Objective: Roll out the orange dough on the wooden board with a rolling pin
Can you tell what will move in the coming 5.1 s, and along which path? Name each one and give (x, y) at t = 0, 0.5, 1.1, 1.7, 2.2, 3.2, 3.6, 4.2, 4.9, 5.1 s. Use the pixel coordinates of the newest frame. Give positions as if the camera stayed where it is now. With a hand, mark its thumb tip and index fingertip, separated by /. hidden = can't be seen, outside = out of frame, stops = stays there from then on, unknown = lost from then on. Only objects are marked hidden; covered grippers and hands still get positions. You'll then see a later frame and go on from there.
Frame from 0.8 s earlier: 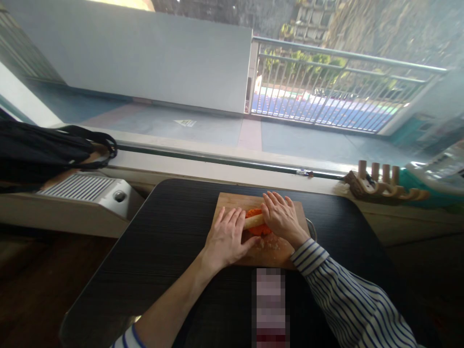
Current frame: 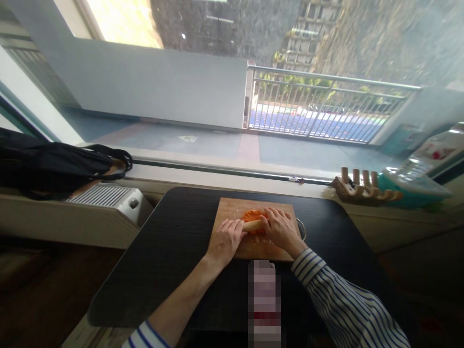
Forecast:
wooden rolling pin: (252, 225) (251, 210) (251, 212) (252, 218) (252, 224) (253, 225) (254, 230) (247, 224) (253, 231) (255, 232)
left hand: (244, 233)/(245, 223) (245, 215)/(244, 213) (243, 215)/(245, 211) (241, 225)/(247, 216) (243, 236)/(248, 226) (246, 230)/(242, 218) (246, 236)/(246, 224) (243, 233)/(242, 226) (242, 248)/(252, 229) (241, 251)/(252, 232)
right hand: (263, 217)/(263, 212) (261, 201)/(262, 202) (263, 205)/(262, 200) (265, 215)/(264, 207) (267, 210)/(265, 213) (265, 215)/(263, 206) (268, 222)/(266, 212) (260, 208)/(254, 200) (262, 214)/(258, 206) (265, 217)/(261, 208)

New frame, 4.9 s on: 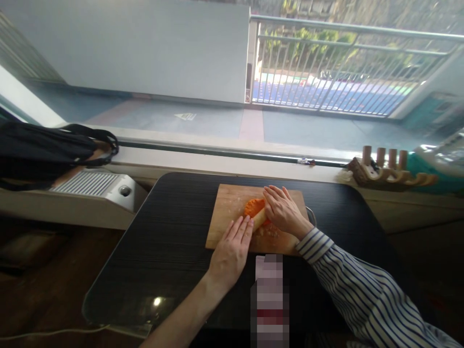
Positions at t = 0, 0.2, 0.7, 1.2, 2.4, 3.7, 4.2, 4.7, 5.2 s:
wooden rolling pin: (256, 221) (259, 223) (259, 218) (254, 209) (249, 199) (251, 212) (252, 219) (253, 222) (257, 216)
left hand: (244, 240)/(254, 221) (242, 244)/(255, 224) (238, 238)/(256, 222) (249, 218)/(246, 199) (241, 184)/(240, 177) (244, 212)/(242, 197) (245, 225)/(243, 208) (237, 229)/(244, 217) (247, 221)/(248, 214)
right hand: (267, 203)/(262, 193) (269, 206)/(265, 195) (273, 202)/(267, 201) (269, 197)/(265, 186) (265, 182)/(262, 178) (267, 203)/(266, 192) (268, 217)/(268, 201) (270, 228)/(267, 210) (276, 219)/(270, 210)

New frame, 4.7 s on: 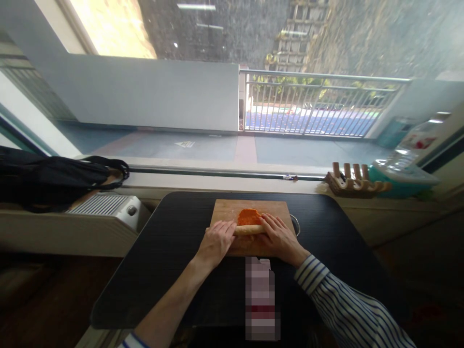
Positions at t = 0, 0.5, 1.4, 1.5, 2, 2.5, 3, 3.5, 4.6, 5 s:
wooden rolling pin: (246, 230) (248, 224) (249, 217) (249, 215) (246, 219) (247, 221) (248, 224) (249, 226) (251, 231) (248, 222)
left hand: (232, 236)/(237, 226) (240, 229)/(241, 223) (242, 222)/(242, 218) (242, 221)/(242, 217) (245, 222)/(242, 219) (245, 220)/(242, 211) (248, 224)/(248, 212) (250, 229)/(251, 216) (249, 239)/(255, 228) (241, 228)/(245, 220)
right hand: (260, 234)/(257, 218) (264, 226)/(260, 219) (265, 220)/(262, 215) (265, 216)/(261, 211) (253, 200)/(249, 200) (255, 203)/(249, 197) (260, 209)/(255, 201) (263, 213)/(260, 203) (269, 227)/(266, 216) (265, 214)/(260, 207)

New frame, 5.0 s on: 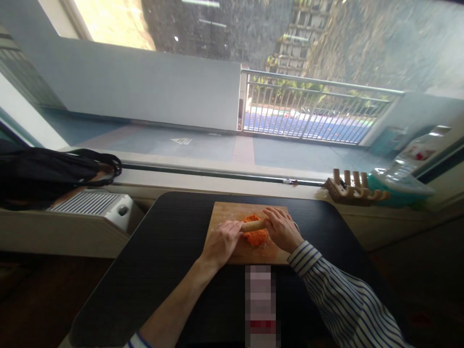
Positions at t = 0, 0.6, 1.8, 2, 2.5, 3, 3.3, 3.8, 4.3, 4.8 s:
wooden rolling pin: (249, 227) (240, 224) (244, 226) (244, 228) (245, 232) (246, 226) (247, 226) (245, 226) (245, 232) (246, 236)
left hand: (241, 234)/(246, 225) (237, 230)/(238, 223) (241, 233)/(242, 224) (241, 236)/(242, 226) (242, 241)/(244, 231) (235, 231)/(236, 225) (238, 231)/(238, 228) (239, 223)/(236, 226) (240, 229)/(236, 217) (241, 236)/(239, 224)
right hand: (267, 220)/(262, 211) (251, 206)/(244, 202) (264, 220)/(257, 213) (265, 225)/(258, 216) (267, 232)/(261, 220) (268, 231)/(263, 224) (270, 228)/(266, 224) (259, 209)/(254, 207) (260, 218)/(256, 208) (263, 224)/(258, 213)

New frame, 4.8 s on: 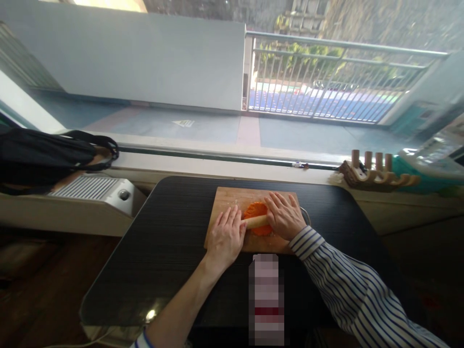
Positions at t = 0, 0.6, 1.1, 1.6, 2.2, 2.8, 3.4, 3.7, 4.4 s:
wooden rolling pin: (250, 223) (251, 226) (252, 231) (253, 233) (256, 215) (250, 211) (247, 206) (248, 207) (251, 219)
left hand: (245, 223)/(243, 211) (247, 230)/(246, 216) (247, 237)/(247, 222) (239, 239)/(247, 227) (247, 220)/(250, 213) (245, 215)/(245, 205) (241, 200)/(239, 193) (243, 203)/(241, 195) (247, 222)/(247, 211)
right hand: (269, 211)/(264, 199) (272, 219)/(269, 203) (274, 227)/(272, 211) (275, 232)/(272, 214) (275, 214)/(271, 208) (266, 198)/(262, 191) (260, 188)/(257, 183) (263, 194)/(261, 188) (269, 215)/(268, 202)

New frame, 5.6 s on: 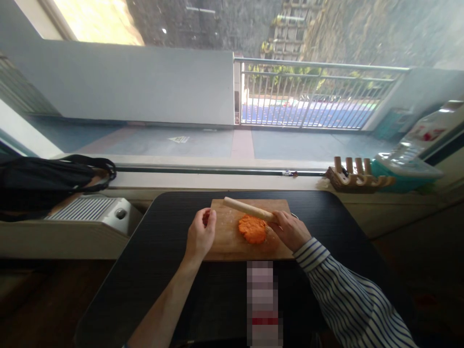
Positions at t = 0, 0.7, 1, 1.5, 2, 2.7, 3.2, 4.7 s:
wooden rolling pin: (257, 212) (254, 204) (257, 209) (255, 194) (259, 195) (256, 196) (258, 196) (256, 206)
left hand: (215, 213)/(213, 211) (249, 227)/(242, 217) (246, 224)/(239, 213) (250, 219)/(243, 210) (249, 217)/(249, 217) (251, 217)/(252, 216) (252, 219)/(251, 216) (259, 234)/(258, 212)
right hand: (269, 223)/(270, 219) (261, 216)/(264, 214) (265, 223)/(269, 221) (257, 213)/(263, 208) (257, 214)/(263, 209) (255, 218)/(259, 211) (255, 215)/(260, 209) (264, 221)/(264, 214)

